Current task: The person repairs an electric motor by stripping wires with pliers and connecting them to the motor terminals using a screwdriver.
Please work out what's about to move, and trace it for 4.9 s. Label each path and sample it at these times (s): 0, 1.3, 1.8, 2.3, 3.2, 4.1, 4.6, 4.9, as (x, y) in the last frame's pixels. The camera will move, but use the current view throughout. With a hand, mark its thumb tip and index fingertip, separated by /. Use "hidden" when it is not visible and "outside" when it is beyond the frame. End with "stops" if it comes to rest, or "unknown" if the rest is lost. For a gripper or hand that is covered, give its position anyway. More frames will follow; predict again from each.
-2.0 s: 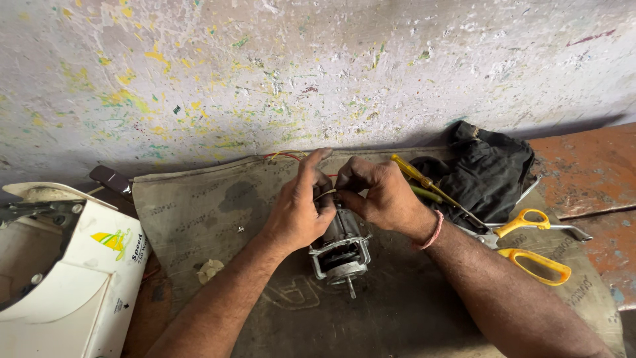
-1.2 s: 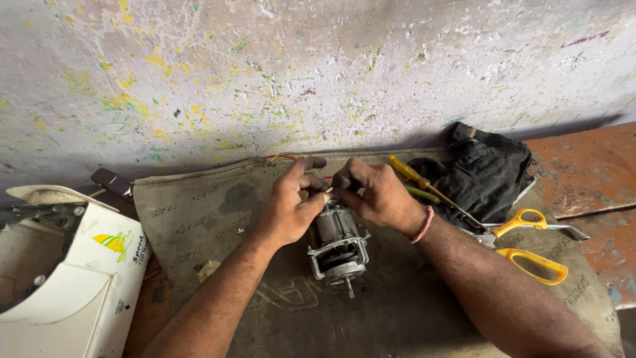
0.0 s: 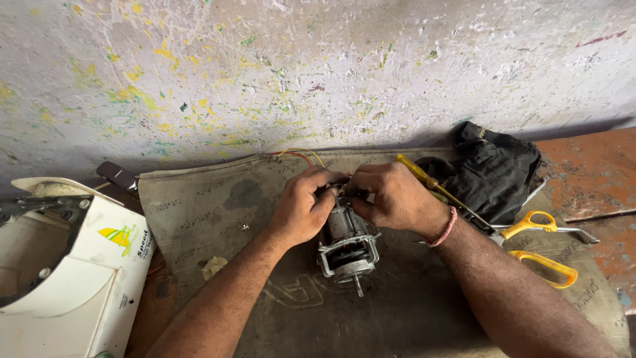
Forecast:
left hand: (335, 190)/(346, 178) (342, 199)/(345, 193) (331, 199)/(335, 187) (332, 198)/(332, 182) (331, 188)/(329, 183) (331, 188)/(336, 178) stops

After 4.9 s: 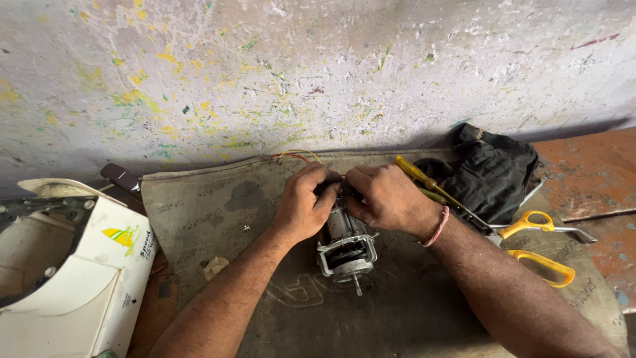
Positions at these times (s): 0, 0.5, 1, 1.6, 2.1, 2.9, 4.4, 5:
left hand: (337, 187)/(338, 183) (337, 188)/(339, 181) (333, 191)/(332, 189) (335, 195)/(338, 190) (333, 198)/(333, 190) (336, 201)/(333, 194) (331, 191)/(328, 184) (335, 194)/(330, 184)
right hand: (349, 203)/(356, 189) (350, 202)/(353, 187) (350, 203)/(355, 190) (353, 199)/(353, 187) (351, 196)/(351, 191) (355, 198)/(349, 193) (360, 186)/(353, 178) (357, 200)/(342, 188)

